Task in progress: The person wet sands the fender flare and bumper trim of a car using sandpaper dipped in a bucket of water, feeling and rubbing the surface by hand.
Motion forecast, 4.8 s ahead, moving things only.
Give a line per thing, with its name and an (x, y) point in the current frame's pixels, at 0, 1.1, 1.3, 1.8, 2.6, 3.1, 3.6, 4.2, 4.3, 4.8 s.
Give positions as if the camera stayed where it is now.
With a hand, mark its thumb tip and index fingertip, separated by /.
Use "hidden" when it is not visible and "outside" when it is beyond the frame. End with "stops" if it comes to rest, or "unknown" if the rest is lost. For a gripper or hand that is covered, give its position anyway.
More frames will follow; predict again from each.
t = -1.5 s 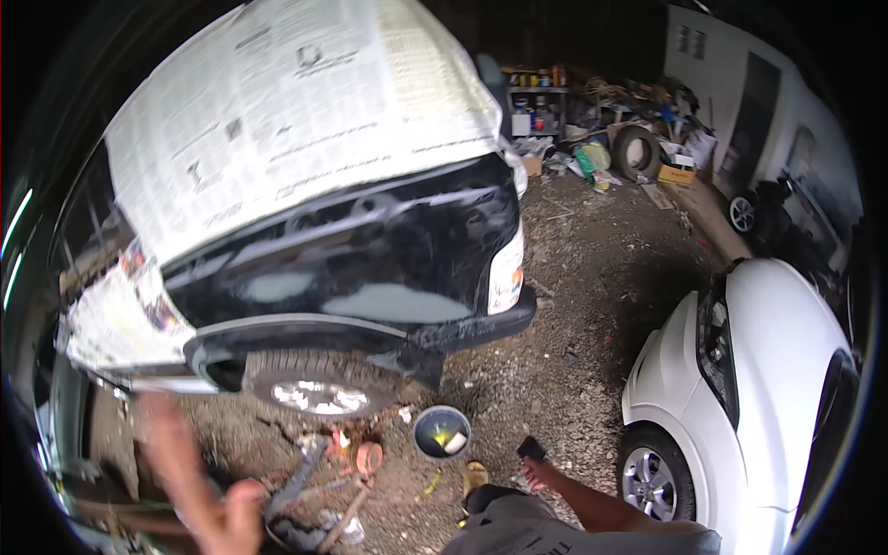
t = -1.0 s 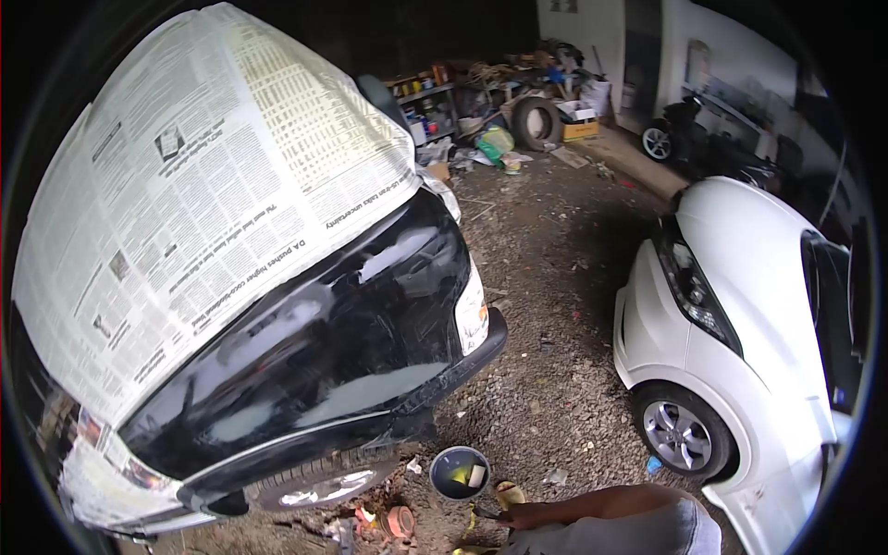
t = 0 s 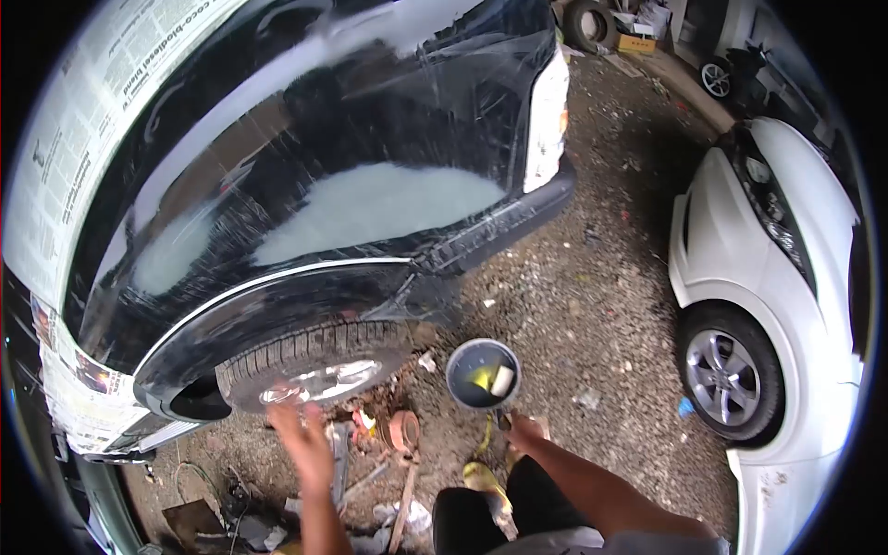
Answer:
folded dark sandpaper with yellow backing: (504, 420) (475, 347) (409, 325) (402, 336) hidden hidden hidden hidden hidden (449, 297)
left hand: (310, 405)/(289, 388) (274, 282)/(232, 268) (270, 281)/(231, 267) unknown
right hand: (506, 430)/(512, 420) (471, 354)/(471, 331) (411, 314)/(415, 292) (389, 331)/(391, 302) (390, 321)/(411, 293) (425, 308)/(448, 285) (438, 298)/(456, 287) (446, 290)/(454, 283) (460, 290)/(463, 286) (449, 298)/(456, 289)

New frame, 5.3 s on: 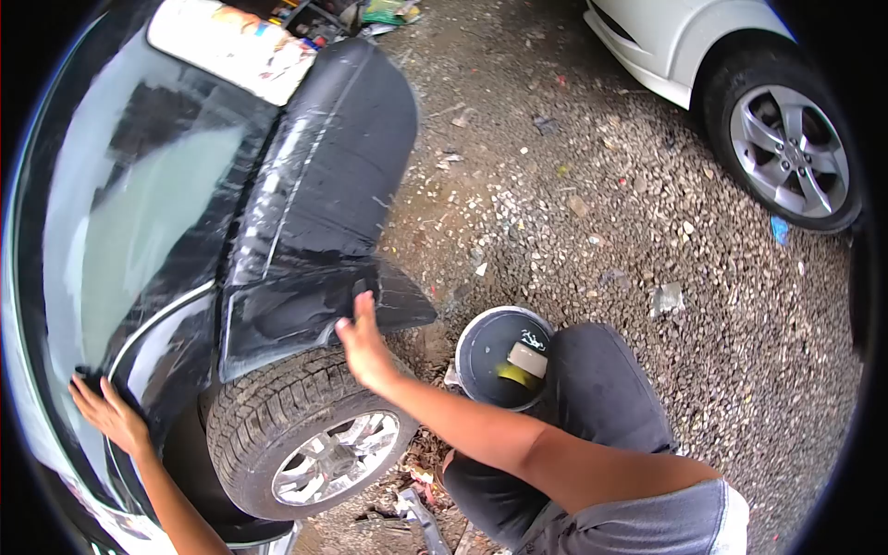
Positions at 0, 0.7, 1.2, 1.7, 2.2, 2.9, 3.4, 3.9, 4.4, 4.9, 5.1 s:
folded dark sandpaper with yellow backing: (359, 293) (395, 258) (390, 292) (395, 281) (380, 283) (441, 324) (478, 349) (325, 332) (326, 337) (335, 317) (348, 307)
left hand: (100, 380)/(72, 374) (98, 383)/(72, 372) (99, 382)/(72, 372) (100, 382)/(73, 374) (101, 382)/(72, 375) (102, 387)/(74, 392) stops
right hand: (339, 316)/(361, 292) (406, 248)/(392, 245) (395, 282)/(384, 283) (381, 285)/(382, 278) (365, 275)/(369, 276) (510, 357)/(513, 355) (471, 335)/(474, 328) (324, 338)/(317, 321) (336, 331)/(309, 333) (333, 324)/(320, 310) (337, 320)/(351, 297)

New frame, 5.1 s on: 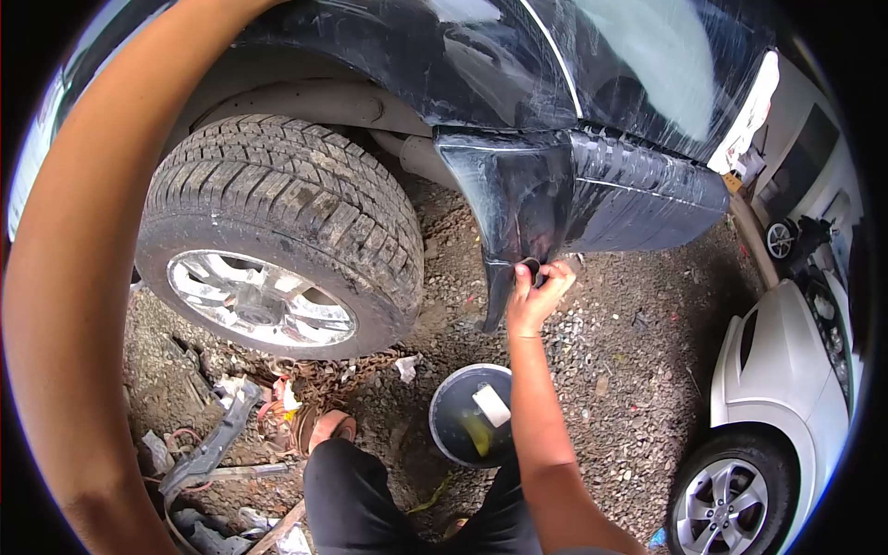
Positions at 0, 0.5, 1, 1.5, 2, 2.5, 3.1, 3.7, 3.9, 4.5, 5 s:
folded dark sandpaper with yellow backing: (533, 271) (519, 209) (501, 187) (478, 169) hidden hidden hidden hidden hidden hidden (490, 211)
right hand: (513, 264)/(543, 269) (486, 209)/(534, 192) (467, 190)/(506, 170) (448, 173)/(498, 158) (462, 190)/(499, 186) (479, 210)/(511, 206) (451, 174)/(492, 164) (435, 165)/(472, 152) (481, 243)/(511, 239) (480, 243)/(506, 238) (463, 206)/(499, 202)

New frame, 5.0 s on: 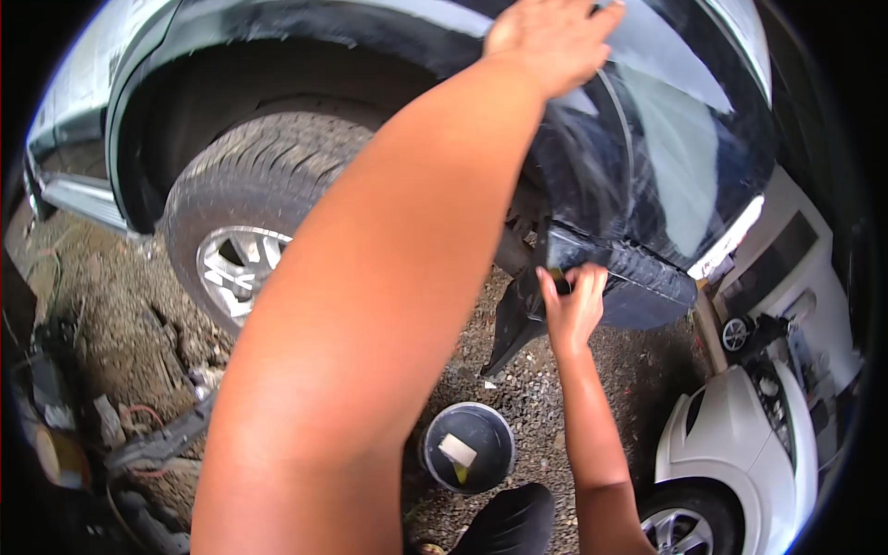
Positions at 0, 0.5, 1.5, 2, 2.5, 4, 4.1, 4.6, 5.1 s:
folded dark sandpaper with yellow backing: (561, 282) (573, 279) (598, 274) (579, 280) (577, 272) (546, 392) (529, 402) (545, 414) (545, 416)
left hand: (588, 45)/(600, 4) (630, 50)/(634, 0) (613, 50)/(625, 8) (608, 42)/(624, 5) (616, 48)/(619, 2) (624, 60)/(632, 15) (614, 58)/(623, 20) (595, 314)/(620, 284) (606, 302)/(626, 266)
right hand: (540, 273)/(570, 278) (598, 276)/(594, 243) (594, 278)/(605, 263) (568, 284)/(592, 284) (559, 267)/(591, 267) (540, 390)/(552, 393) (524, 408)/(533, 410) (549, 418)/(552, 418) (548, 420)/(550, 419)

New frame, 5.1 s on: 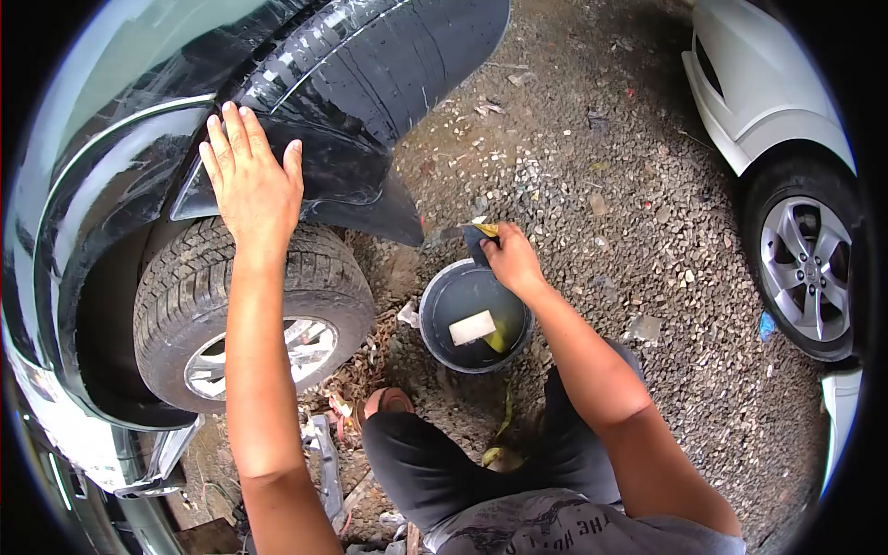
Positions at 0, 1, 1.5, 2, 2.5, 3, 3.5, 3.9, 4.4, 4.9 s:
folded dark sandpaper with yellow backing: (480, 240) (515, 273) (484, 272) hidden hidden hidden hidden hidden hidden hidden
dark gray sandpaper sheet: hidden hidden hidden (426, 318) (442, 309) (482, 319) (206, 174) hidden hidden hidden
left hand: (291, 138)/(242, 106) (486, 307)/(479, 301) (465, 315)/(448, 307) (435, 325)/(441, 319) (404, 329)/(428, 326) (288, 275)/(262, 247) unknown
right hand: (485, 242)/(494, 233) (524, 287)/(528, 277) (492, 277)/(496, 265) (476, 313)/(467, 283) (444, 305)/(433, 297) (482, 317)/(483, 295) (265, 204)/(196, 182) (192, 264)/(156, 234) (200, 205)/(179, 178) (298, 78)/(277, 50)

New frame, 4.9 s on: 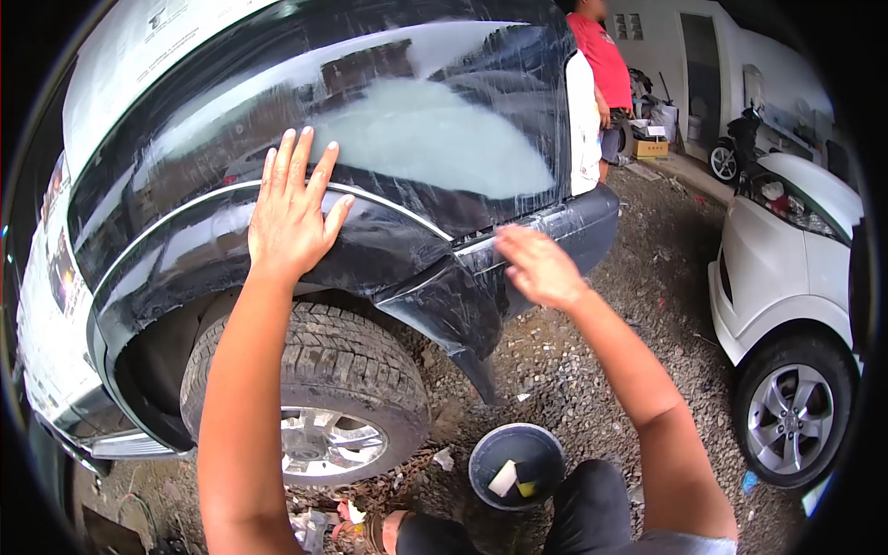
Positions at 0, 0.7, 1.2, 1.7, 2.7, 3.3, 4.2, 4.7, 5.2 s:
dark gray sandpaper sheet: hidden (470, 244) (470, 244) hidden hidden hidden (448, 300) (444, 288) (440, 300)
right hand: (515, 267)/(505, 237) (472, 278)/(469, 249) (450, 302)/(462, 254) (484, 297)/(486, 255) (481, 350)/(494, 316) (465, 319)/(494, 308) (390, 320)/(428, 286) (422, 343)/(422, 299) (409, 346)/(424, 301)

